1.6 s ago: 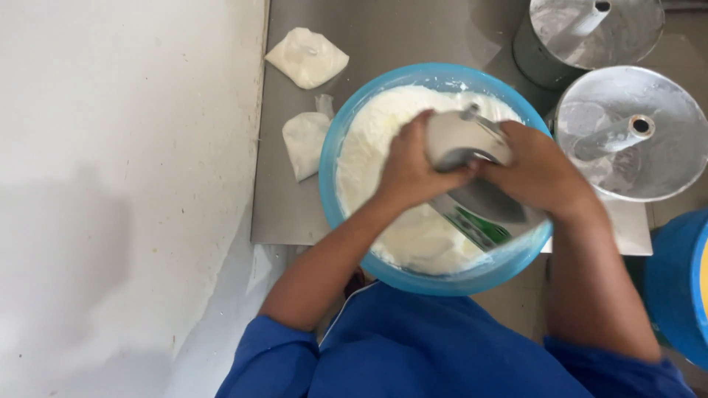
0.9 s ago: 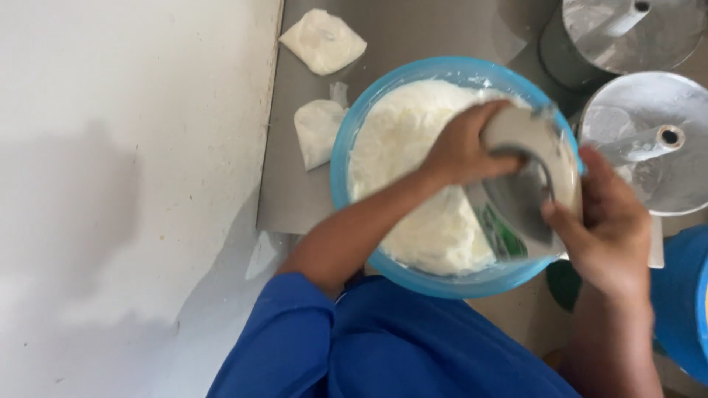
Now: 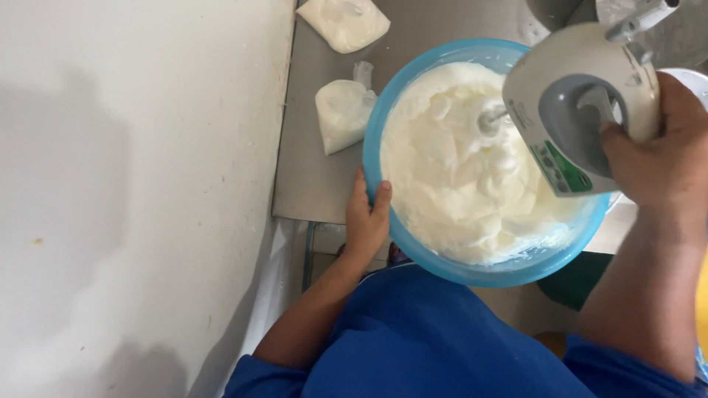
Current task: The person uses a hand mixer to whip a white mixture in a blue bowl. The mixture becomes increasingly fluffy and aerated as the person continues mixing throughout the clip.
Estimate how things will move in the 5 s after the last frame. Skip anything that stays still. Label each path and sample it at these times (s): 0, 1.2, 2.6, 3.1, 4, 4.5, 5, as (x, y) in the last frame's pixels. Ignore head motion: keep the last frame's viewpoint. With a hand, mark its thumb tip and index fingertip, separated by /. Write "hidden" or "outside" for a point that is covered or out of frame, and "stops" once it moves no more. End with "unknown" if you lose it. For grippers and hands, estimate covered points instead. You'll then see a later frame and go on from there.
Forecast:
white and grey hand mixer: (577, 108) (599, 207) (498, 154) (628, 230) (547, 189) (556, 179) (546, 148)
blue plastic mixing bowl: (487, 163) (479, 151) (485, 146) (481, 154) (489, 171) (492, 164) (492, 164)
left hand: (385, 184)/(372, 157) (371, 117)/(359, 103) (366, 130)/(350, 117) (368, 125)/(353, 110) (382, 120)/(366, 104) (538, 245)/(487, 197) (553, 195)/(508, 169)
right hand: (614, 127)/(626, 93) (624, 227)/(656, 191) (530, 172)/(554, 112) (658, 248)/(696, 209) (581, 212)/(605, 158) (589, 203)/(626, 151) (568, 179)/(603, 130)

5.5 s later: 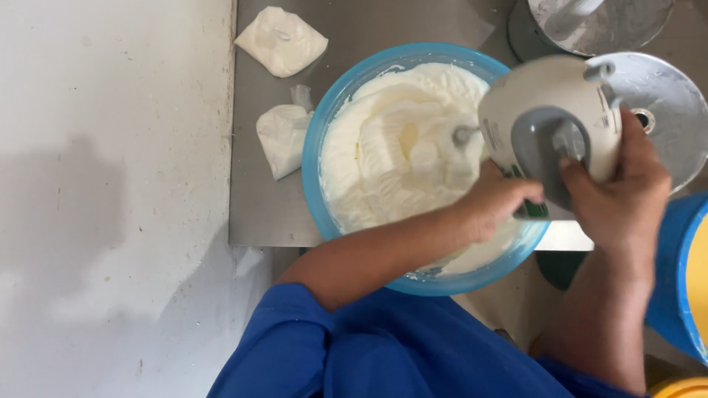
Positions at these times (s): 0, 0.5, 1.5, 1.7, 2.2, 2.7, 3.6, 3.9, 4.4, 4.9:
white and grey hand mixer: (550, 133) (477, 142) (470, 131) (486, 197) (454, 165) (556, 134) (546, 248) (605, 163) (605, 148) (592, 166)
blue plastic mixing bowl: (429, 169) (429, 169) (460, 191) (454, 184) (457, 184) (465, 192) (464, 175) (466, 170) (476, 188) (489, 211)
left hand: (540, 196)/(533, 176) (495, 216)/(447, 175) (358, 149)/(342, 130) (355, 110)/(351, 101) (369, 92)/(371, 86) (340, 204)/(350, 184) (339, 136)/(352, 127) (344, 134)/(346, 125) (359, 126)/(364, 121) (397, 278)/(355, 245)
right hand: (571, 161)/(615, 105) (506, 163)/(515, 110) (501, 143)/(508, 81) (518, 197)/(520, 142) (485, 179)/(495, 124) (593, 141)/(614, 91) (582, 258)/(606, 210) (619, 181)/(662, 164) (631, 158)/(656, 106) (633, 168)/(639, 123)

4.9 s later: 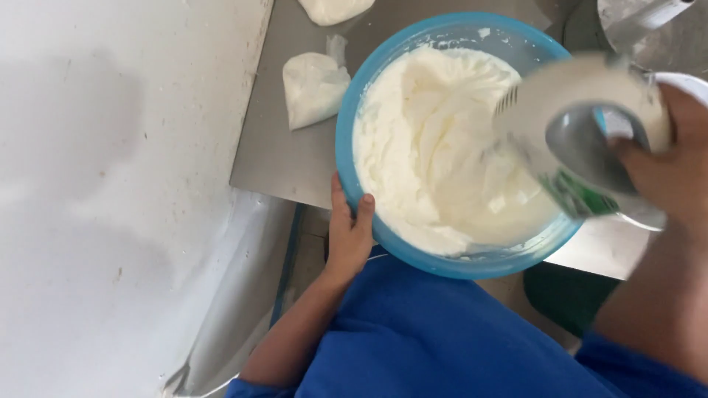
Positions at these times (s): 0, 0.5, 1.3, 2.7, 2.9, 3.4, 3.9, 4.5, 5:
white and grey hand mixer: (581, 133) (455, 86) (476, 241) (534, 118) (544, 191) (502, 174) (498, 155) (517, 215) (510, 217)
blue plastic mixing bowl: (469, 145) (457, 158) (486, 147) (482, 151) (488, 152) (474, 184) (469, 182) (454, 185) (450, 188)
left hand: (367, 196)/(336, 169) (328, 121)/(334, 109) (374, 68)/(387, 68) (375, 75)/(384, 70) (377, 73)/(384, 70) (402, 68)/(404, 89) (348, 190)/(334, 166) (353, 98)/(357, 87) (358, 96)/(365, 91)
right hand: (618, 138)/(636, 92) (487, 102)/(504, 38) (526, 280)/(525, 232) (558, 128)/(600, 67) (577, 197)/(590, 148) (533, 190)/(560, 135) (533, 174)/(559, 112) (557, 214)/(560, 161) (553, 228)/(569, 174)

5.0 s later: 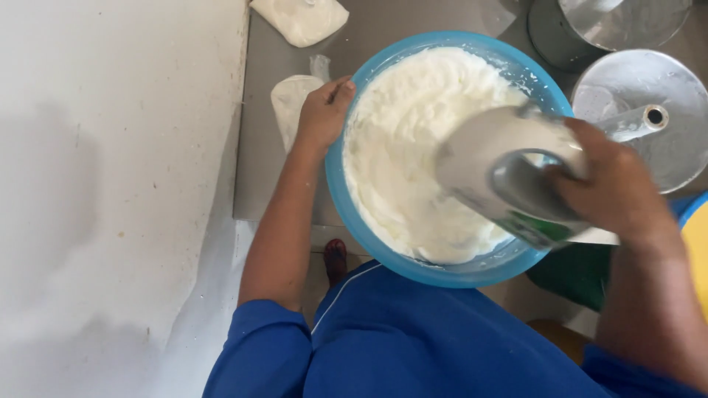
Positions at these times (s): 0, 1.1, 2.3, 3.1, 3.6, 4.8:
white and grey hand mixer: (513, 172) (528, 173) (533, 92) (556, 106) (568, 69) (605, 165)
blue plastic mixing bowl: (451, 158) (428, 143) (466, 157) (469, 156) (468, 150) (456, 162)
left hand: (352, 83)/(355, 80) (574, 246)/(504, 215) (394, 219)/(340, 177) (360, 100)/(318, 78) (369, 187)/(341, 133) (355, 136)/(362, 83)
right hand: (555, 174)/(560, 122) (558, 178)/(559, 137) (552, 105)/(582, 62) (578, 129)/(608, 82) (590, 87)/(624, 40) (627, 173)/(656, 124)

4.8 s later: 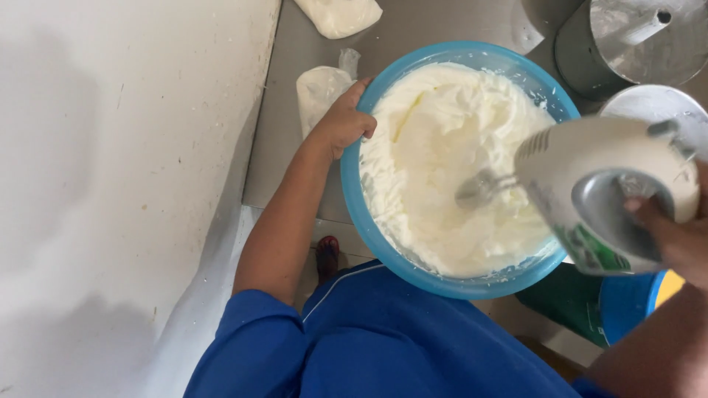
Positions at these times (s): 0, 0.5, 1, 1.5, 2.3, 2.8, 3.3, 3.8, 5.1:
white and grey hand mixer: (606, 190) (600, 202) (507, 132) (632, 177) (569, 200) (535, 131) (612, 172) (597, 197) (563, 258)
blue plastic mixing bowl: (465, 170) (469, 171) (468, 155) (469, 147) (461, 178) (472, 169) (461, 172) (463, 173) (444, 172)
left hand: (367, 132)/(379, 81) (358, 103)/(332, 79) (355, 168)/(351, 154) (357, 122)/(351, 106) (369, 102)/(368, 92) (364, 206)/(339, 184) (361, 111)/(359, 94) (350, 103)/(312, 64) (327, 206)/(307, 183)
right hand: (626, 200)/(659, 156) (624, 210)/(648, 169) (530, 147)/(549, 112) (649, 187)/(658, 179) (596, 206)/(611, 176) (554, 152)/(575, 106) (626, 182)/(634, 144) (607, 207)/(638, 170) (593, 277)/(604, 223)

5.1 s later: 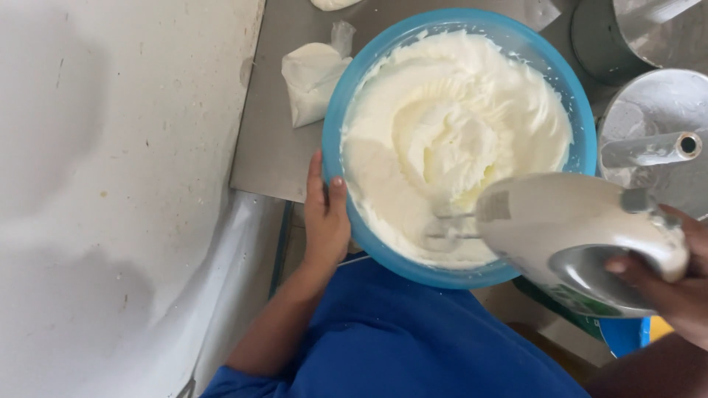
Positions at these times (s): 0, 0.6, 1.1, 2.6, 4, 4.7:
white and grey hand mixer: (581, 241) (584, 195) (554, 199) (474, 211) (444, 245) (602, 225)
blue plastic mixing bowl: (459, 148) (458, 146) (465, 160) (470, 179) (474, 165) (453, 178)
left hand: (336, 179)/(315, 156) (342, 160)/(316, 137) (347, 132)/(332, 106) (359, 112)/(352, 89) (345, 92)/(364, 85) (327, 120)/(251, 86)
right hand: (613, 262)/(629, 206) (616, 198)/(631, 168) (595, 194)/(605, 144) (500, 219)/(508, 168) (466, 285)/(493, 234) (611, 240)/(683, 222)

